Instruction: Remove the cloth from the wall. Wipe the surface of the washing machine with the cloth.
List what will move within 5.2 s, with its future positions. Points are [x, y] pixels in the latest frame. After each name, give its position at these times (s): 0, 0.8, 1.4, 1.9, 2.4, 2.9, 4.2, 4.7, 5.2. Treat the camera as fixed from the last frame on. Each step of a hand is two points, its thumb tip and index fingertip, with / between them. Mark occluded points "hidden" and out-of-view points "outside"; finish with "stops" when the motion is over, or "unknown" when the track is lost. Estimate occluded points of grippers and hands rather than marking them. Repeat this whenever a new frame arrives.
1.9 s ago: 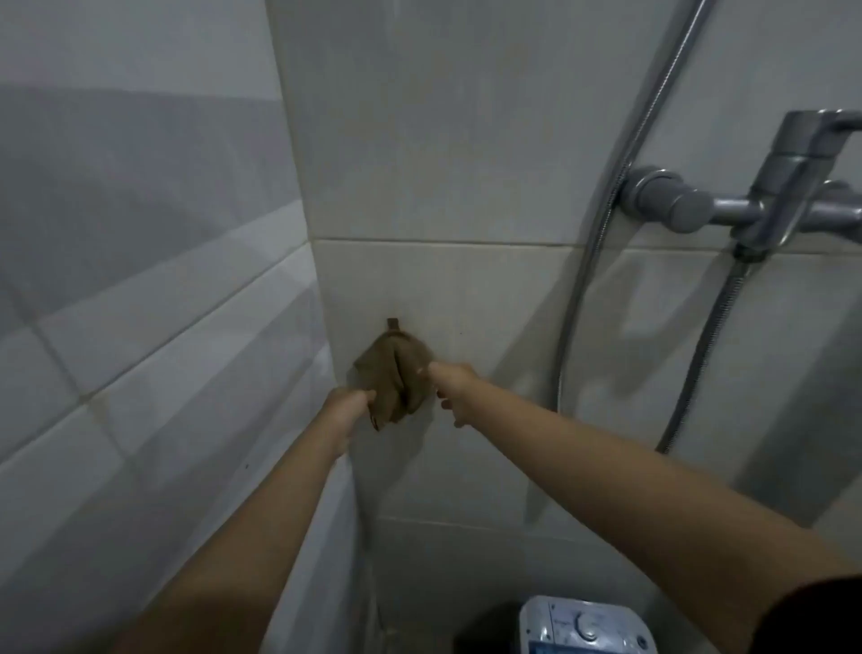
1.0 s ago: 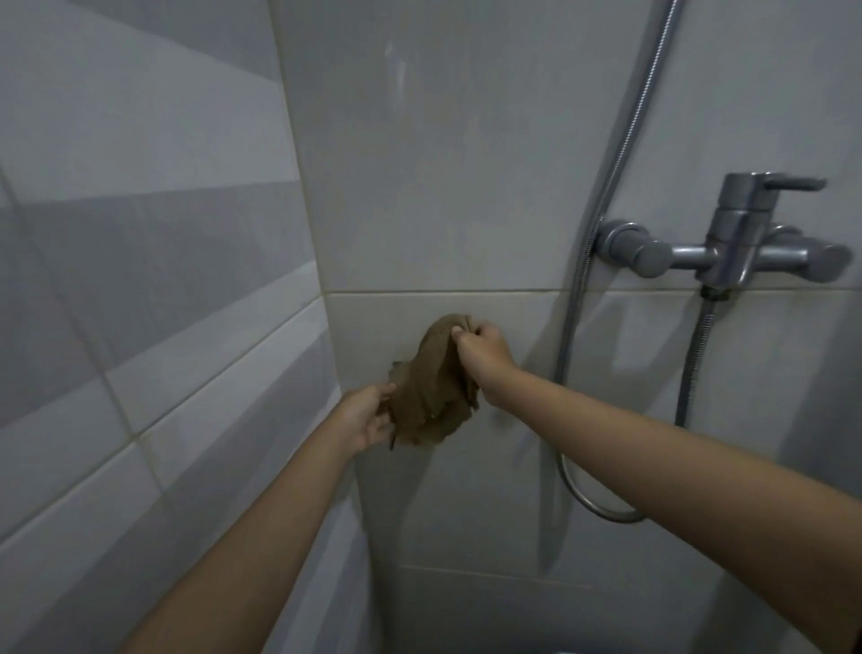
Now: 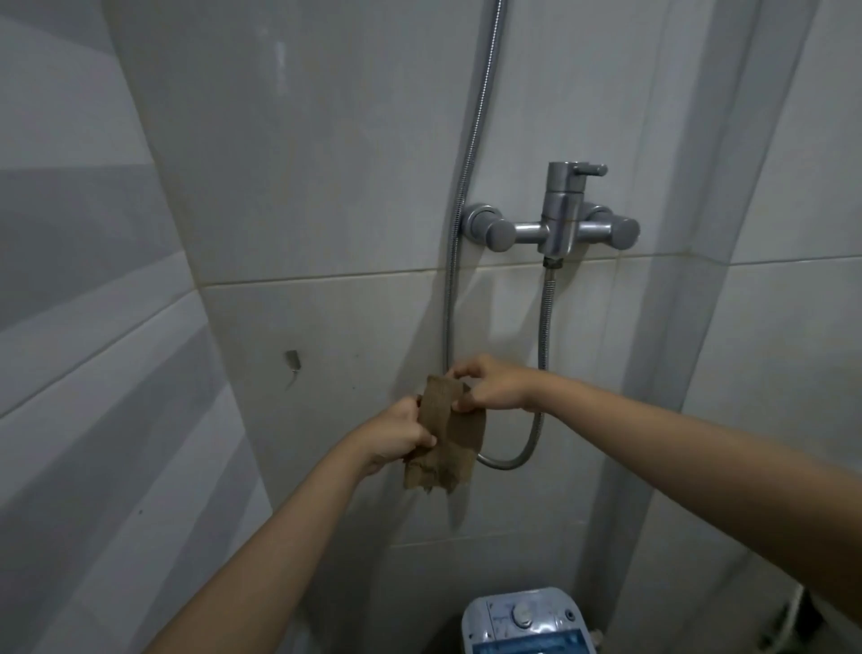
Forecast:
brown cloth: [444, 433] [457, 428] [530, 508] [532, 572] [522, 586] [500, 590] outside outside outside
left hand: [434, 446]/[455, 417] [447, 417]/[464, 418] [516, 503]/[503, 473] [519, 575]/[515, 560] [512, 585]/[506, 575] outside/[467, 639] outside outside outside
right hand: [451, 406]/[442, 389] [499, 464]/[467, 428] [540, 500]/[532, 496] [532, 575]/[530, 565] [519, 582]/[516, 578] [509, 602]/[503, 587] outside outside outside

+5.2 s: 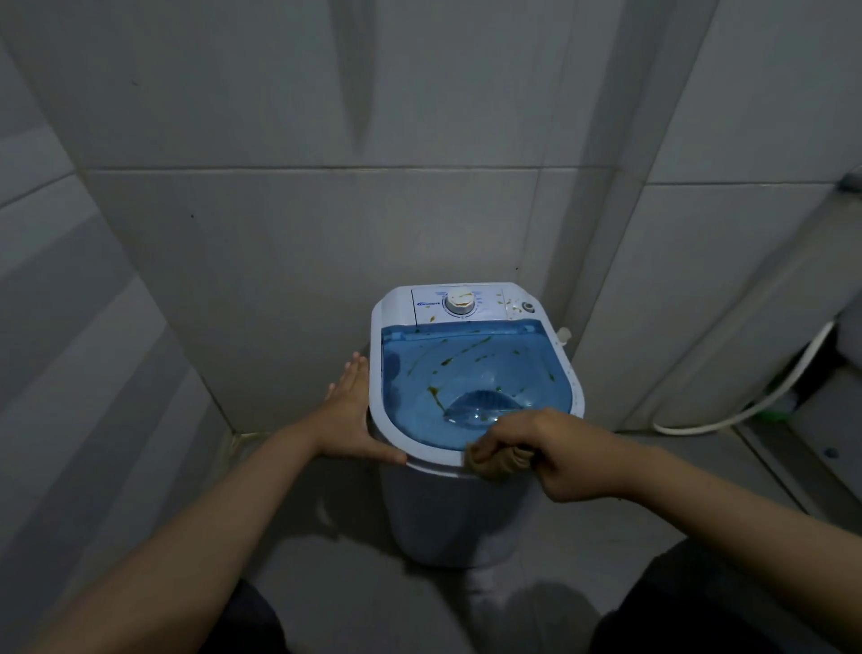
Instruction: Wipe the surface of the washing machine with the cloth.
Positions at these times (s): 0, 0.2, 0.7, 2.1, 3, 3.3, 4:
brown cloth: [497, 460] [534, 451] [536, 288] [560, 424] [423, 292] [403, 290] [434, 286]
right hand: [535, 459]/[481, 454] [578, 448]/[514, 449] [547, 307]/[530, 281] [581, 470]/[558, 420] [433, 315]/[425, 295] [422, 307]/[409, 299] [454, 295]/[424, 282]

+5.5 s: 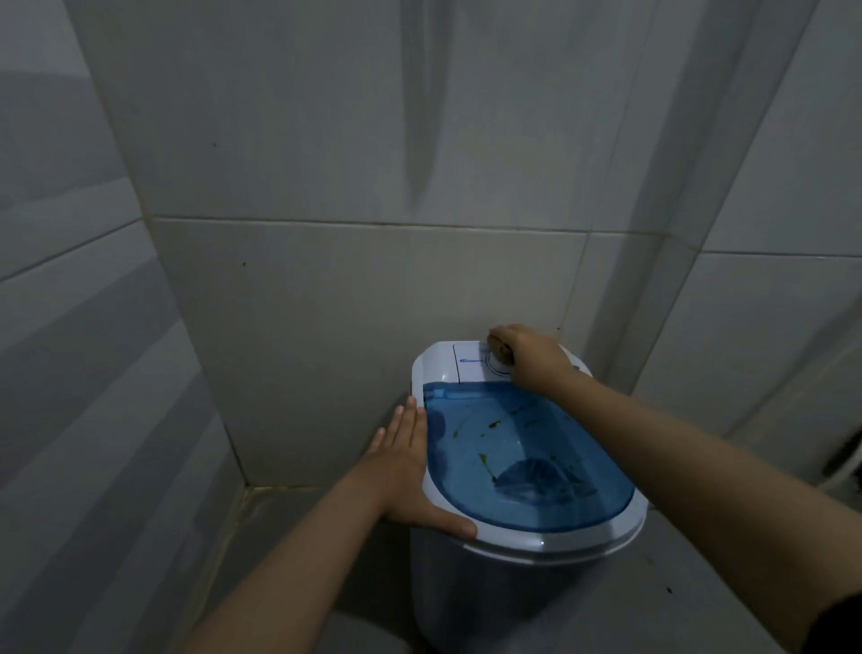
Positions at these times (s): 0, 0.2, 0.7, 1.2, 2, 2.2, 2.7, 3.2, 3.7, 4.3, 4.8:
brown cloth: [501, 351] [508, 360] [504, 376] [501, 382] [477, 354] [489, 343] [541, 355] [568, 385] [545, 343] [579, 367] [597, 397]
right hand: [517, 369]/[496, 340] [536, 381]/[503, 342] [529, 383]/[491, 373] [533, 396]/[490, 377] [490, 357]/[465, 351] [508, 344]/[487, 343] [554, 365]/[519, 341] [597, 403]/[547, 375] [559, 354]/[532, 338] [595, 382]/[568, 351] [610, 416]/[588, 400]

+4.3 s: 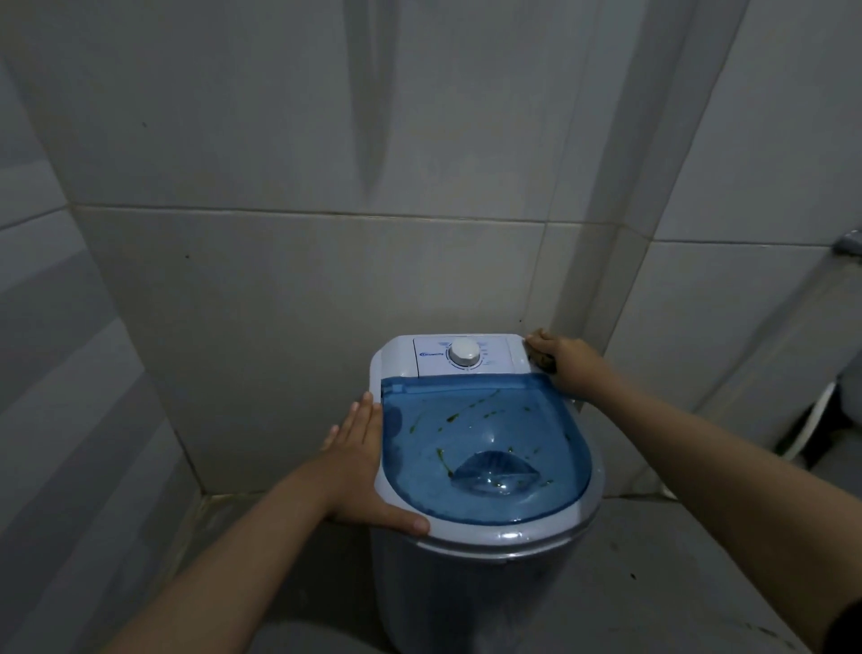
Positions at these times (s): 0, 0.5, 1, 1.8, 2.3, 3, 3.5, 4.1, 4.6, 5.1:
brown cloth: [540, 357] [557, 386] [566, 436] [506, 366] [438, 398] [468, 471] [455, 375] [516, 448] [523, 404] [472, 463]
right hand: [555, 371]/[529, 342] [569, 405]/[548, 389] [578, 473]/[560, 443] [525, 383]/[510, 377] [462, 411]/[433, 399] [507, 473]/[438, 473] [487, 397]/[439, 383] [551, 462]/[491, 445] [553, 424]/[505, 389] [497, 471]/[444, 459]

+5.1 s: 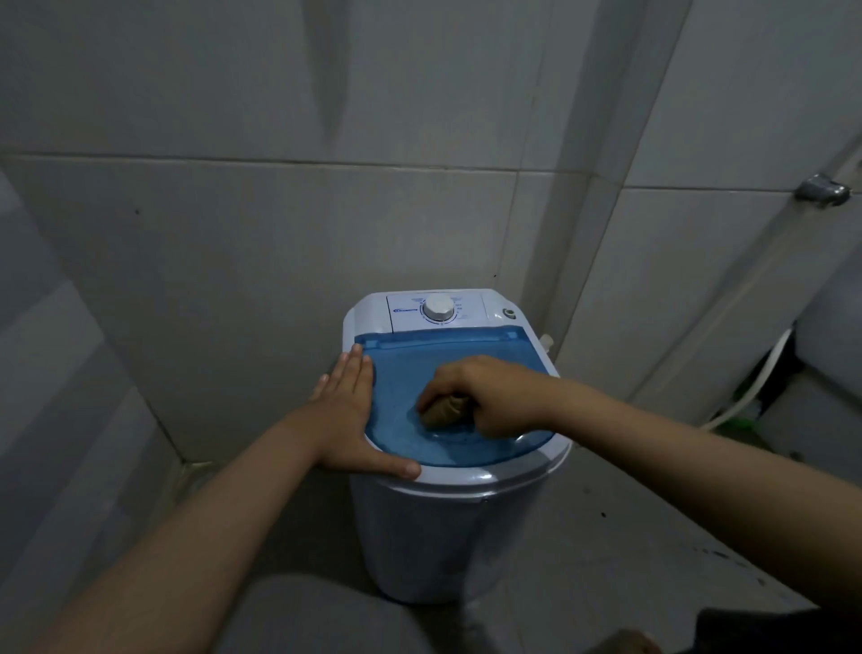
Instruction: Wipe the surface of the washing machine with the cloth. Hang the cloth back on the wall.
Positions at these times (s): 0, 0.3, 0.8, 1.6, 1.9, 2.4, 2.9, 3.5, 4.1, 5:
brown cloth: [446, 410] [462, 414] [484, 410] [520, 429] [441, 457] [553, 419] [535, 323] [453, 196] outside hidden
left hand: [420, 473]/[371, 349] [420, 475]/[371, 352] [419, 472]/[370, 351] [420, 472]/[372, 352] [420, 473]/[370, 350] [421, 472]/[370, 351] [558, 374]/[523, 284] [454, 183]/[451, 161] outside unknown
right hand: [470, 417]/[418, 408] [484, 416]/[444, 421] [483, 395]/[457, 379] [545, 417]/[491, 418] [460, 457]/[412, 437] [592, 413]/[524, 401] [541, 298]/[519, 305] [468, 168]/[464, 177] outside unknown

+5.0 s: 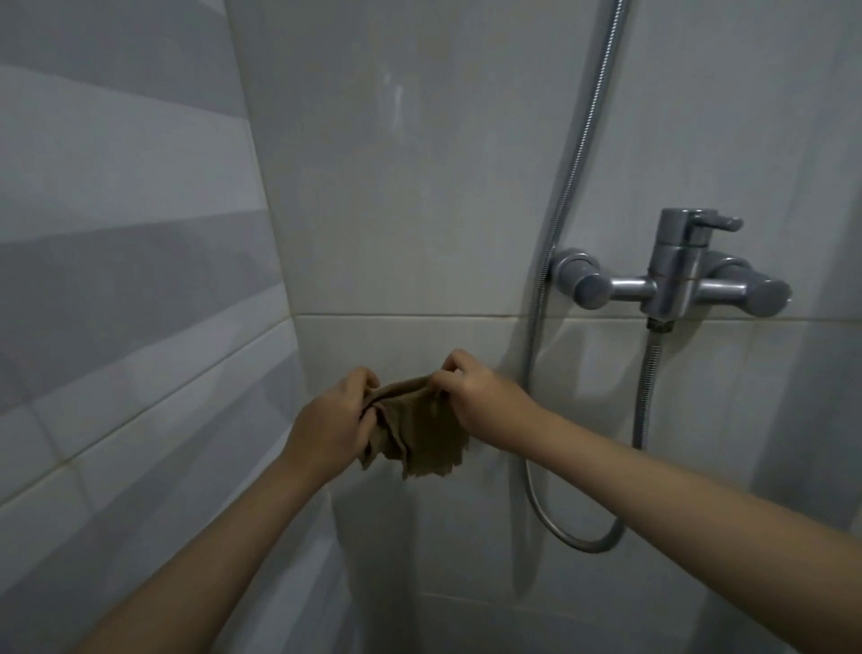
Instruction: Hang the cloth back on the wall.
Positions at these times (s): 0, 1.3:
brown cloth: [415, 426] [361, 440]
left hand: [374, 404]/[374, 390] [353, 428]/[350, 414]
right hand: [448, 391]/[437, 389] [388, 436]/[379, 410]

